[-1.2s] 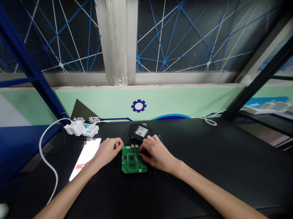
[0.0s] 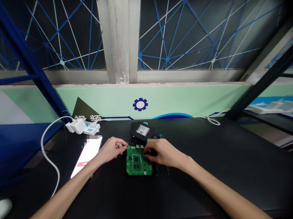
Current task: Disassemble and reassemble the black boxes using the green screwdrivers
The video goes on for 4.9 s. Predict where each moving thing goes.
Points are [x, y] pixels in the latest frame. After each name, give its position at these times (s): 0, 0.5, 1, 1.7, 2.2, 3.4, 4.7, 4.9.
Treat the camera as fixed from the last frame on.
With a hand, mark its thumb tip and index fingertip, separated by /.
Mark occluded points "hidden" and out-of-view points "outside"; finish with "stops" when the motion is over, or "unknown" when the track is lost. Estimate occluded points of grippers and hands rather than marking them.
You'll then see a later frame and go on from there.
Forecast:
black box cover with white label: [142, 131] [142, 131] [142, 131] [142, 131] [142, 131] [138, 157] stops
left hand: [130, 147]/[129, 148] [128, 149]/[128, 148] [128, 147]/[128, 147] [127, 145]/[127, 147] [126, 145]/[127, 149] [126, 141]/[126, 146] [127, 146]/[127, 148] [127, 146]/[127, 148]
right hand: [147, 155]/[146, 155] [148, 154]/[147, 153] [149, 156]/[148, 157] [144, 139]/[146, 126] [141, 139]/[145, 124] [145, 174]/[148, 154] [144, 179]/[150, 160] [145, 178]/[150, 161]

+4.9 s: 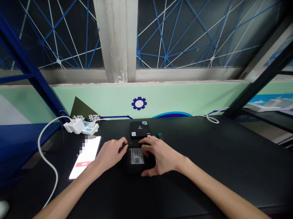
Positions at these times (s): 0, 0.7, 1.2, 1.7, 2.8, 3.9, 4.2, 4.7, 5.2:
green-handled screwdriver: [160, 137] [160, 137] [160, 137] [160, 137] [163, 148] [150, 135] [146, 135] [144, 136] [143, 136]
left hand: [126, 145]/[125, 147] [126, 145]/[125, 146] [126, 148]/[125, 143] [125, 147]/[125, 144] [128, 146]/[125, 147] [131, 150]/[126, 149] [131, 151]/[126, 149] [131, 151]/[120, 152] [131, 149]/[116, 157]
right hand: [143, 177]/[149, 160] [143, 177]/[150, 159] [143, 177]/[150, 161] [142, 178]/[151, 162] [161, 138]/[159, 135] [155, 129]/[155, 129] [151, 129]/[153, 131] [149, 132]/[150, 132] [149, 133]/[149, 132]

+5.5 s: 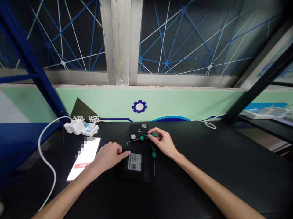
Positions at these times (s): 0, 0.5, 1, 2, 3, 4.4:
black box cover with white label: [135, 164] [133, 160] stops
left hand: [130, 151]/[116, 159] [126, 146]/[113, 157] [125, 145]/[115, 153] [126, 152]/[131, 155] [122, 148]/[128, 150] [119, 148]/[125, 150]
right hand: [148, 135]/[149, 135] [152, 130]/[153, 131] [151, 131]/[152, 135] [152, 130]/[152, 134] [149, 132]/[151, 136] [149, 132]/[150, 135]

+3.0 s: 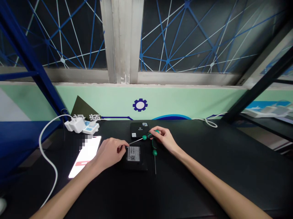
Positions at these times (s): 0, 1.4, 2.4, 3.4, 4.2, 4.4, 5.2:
green-handled screwdriver: [145, 137] [144, 138] [148, 137] [155, 134] stops
left hand: [123, 146]/[128, 148] [120, 146]/[126, 148] [122, 145]/[125, 148] [128, 147]/[131, 141] [129, 148]/[131, 140] [128, 148]/[131, 140] [126, 149]/[137, 146]
right hand: [150, 130]/[151, 134] [150, 131]/[150, 134] [153, 128]/[153, 133] [160, 125]/[160, 130] stops

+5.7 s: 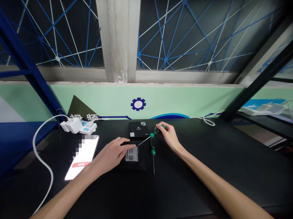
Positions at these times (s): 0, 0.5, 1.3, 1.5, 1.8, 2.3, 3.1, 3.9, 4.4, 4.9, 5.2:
green-handled screwdriver: [152, 135] [152, 135] [152, 134] [153, 134] [155, 133] [154, 134] [150, 137] [150, 140] [150, 141] [150, 143] [152, 141]
left hand: [125, 149]/[135, 146] [124, 149]/[136, 148] [125, 148]/[136, 146] [127, 148]/[133, 138] [127, 147]/[131, 143] [127, 147]/[129, 142] [127, 146]/[128, 142] [126, 145]/[121, 142] [126, 145]/[120, 144] [126, 145]/[120, 144] [129, 148]/[118, 146]
right hand: [156, 124]/[157, 130] [157, 124]/[157, 130] [157, 124]/[157, 130] [158, 123]/[158, 129] [160, 122]/[160, 128] [159, 124]/[159, 129] [155, 126]/[156, 132] [151, 127]/[155, 135] [151, 128]/[155, 135] [151, 129]/[153, 137] [154, 128]/[156, 135]

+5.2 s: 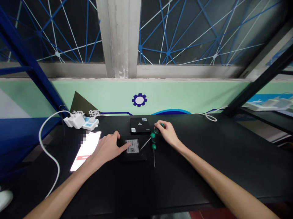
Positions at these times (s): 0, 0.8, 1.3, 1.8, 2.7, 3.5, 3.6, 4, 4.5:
green-handled screwdriver: [152, 136] [149, 129] [150, 129] [152, 129] [142, 127] [144, 127] stops
left hand: [130, 143]/[120, 141] [127, 140]/[127, 138] stops
right hand: [155, 123]/[157, 130] [155, 121]/[156, 124] [156, 120]/[157, 124] [156, 120]/[154, 120] [139, 134]/[139, 133] [140, 133]/[139, 134] [140, 133]/[139, 134] [140, 134]/[139, 135] [140, 134]/[140, 136]

